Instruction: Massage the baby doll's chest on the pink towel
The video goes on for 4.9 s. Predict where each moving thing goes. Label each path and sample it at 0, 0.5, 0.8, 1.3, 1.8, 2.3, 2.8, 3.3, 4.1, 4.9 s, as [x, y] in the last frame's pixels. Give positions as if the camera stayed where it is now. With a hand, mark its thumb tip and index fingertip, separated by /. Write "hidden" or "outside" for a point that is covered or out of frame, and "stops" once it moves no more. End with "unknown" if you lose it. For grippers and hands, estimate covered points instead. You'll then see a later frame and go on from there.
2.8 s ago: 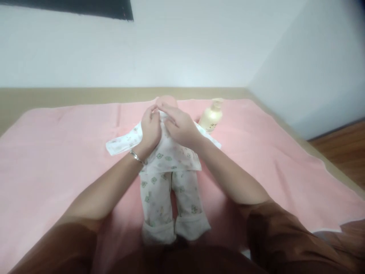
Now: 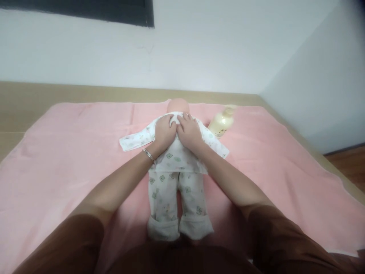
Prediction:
right hand: [179, 126]/[176, 119] [177, 126]/[175, 118] [178, 126]/[177, 117] [180, 127]/[187, 117] [179, 127]/[182, 116] [179, 127]/[182, 116] [179, 126]/[182, 116] [173, 136]/[168, 125] [178, 127]/[179, 116] [180, 134]/[180, 123]

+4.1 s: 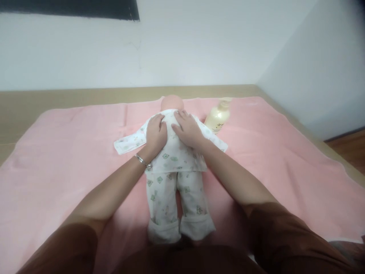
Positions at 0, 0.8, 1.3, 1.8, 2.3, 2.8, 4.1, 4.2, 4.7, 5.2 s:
left hand: [163, 123]/[166, 116] [168, 123]/[167, 118] [168, 129]/[173, 125] [164, 120]/[168, 122] [172, 129]/[175, 120] [165, 123]/[166, 115] [169, 128]/[169, 117] [168, 126]/[166, 116] [168, 124]/[168, 117] [170, 127]/[168, 116]
right hand: [173, 125]/[173, 114] [175, 133]/[174, 120] [174, 123]/[177, 117] [172, 130]/[177, 122] [174, 123]/[177, 118] [172, 132]/[171, 120] [174, 126]/[179, 115] [174, 129]/[180, 117] [176, 122]/[180, 114] [176, 123]/[179, 117]

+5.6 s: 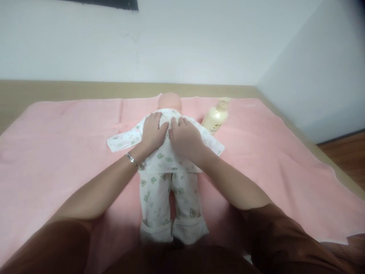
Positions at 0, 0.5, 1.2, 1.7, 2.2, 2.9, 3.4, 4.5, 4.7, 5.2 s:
right hand: [171, 129]/[174, 117] [172, 122]/[174, 112] [173, 122]/[175, 112] [173, 122]/[175, 112] [173, 122]/[175, 112] [173, 122]/[175, 112] [173, 122]/[175, 112] [171, 127]/[178, 117] stops

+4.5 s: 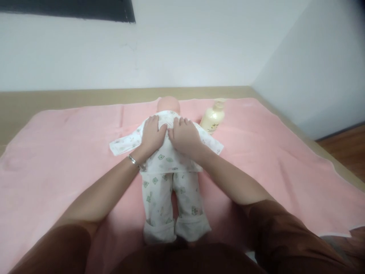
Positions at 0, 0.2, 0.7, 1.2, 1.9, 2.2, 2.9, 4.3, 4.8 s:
left hand: [164, 126]/[162, 118] [164, 125]/[162, 119] [164, 125]/[163, 118] [164, 125]/[162, 118] [164, 123]/[166, 123] [164, 125]/[163, 118] [164, 126]/[165, 120] [166, 125]/[168, 126] [164, 125]/[166, 118]
right hand: [170, 129]/[176, 119] [168, 132]/[174, 120] [169, 131]/[174, 119] [171, 124]/[175, 117] [169, 134]/[170, 121] [171, 125]/[174, 117] [170, 125]/[173, 117] [173, 130]/[171, 132] [170, 125]/[171, 116]

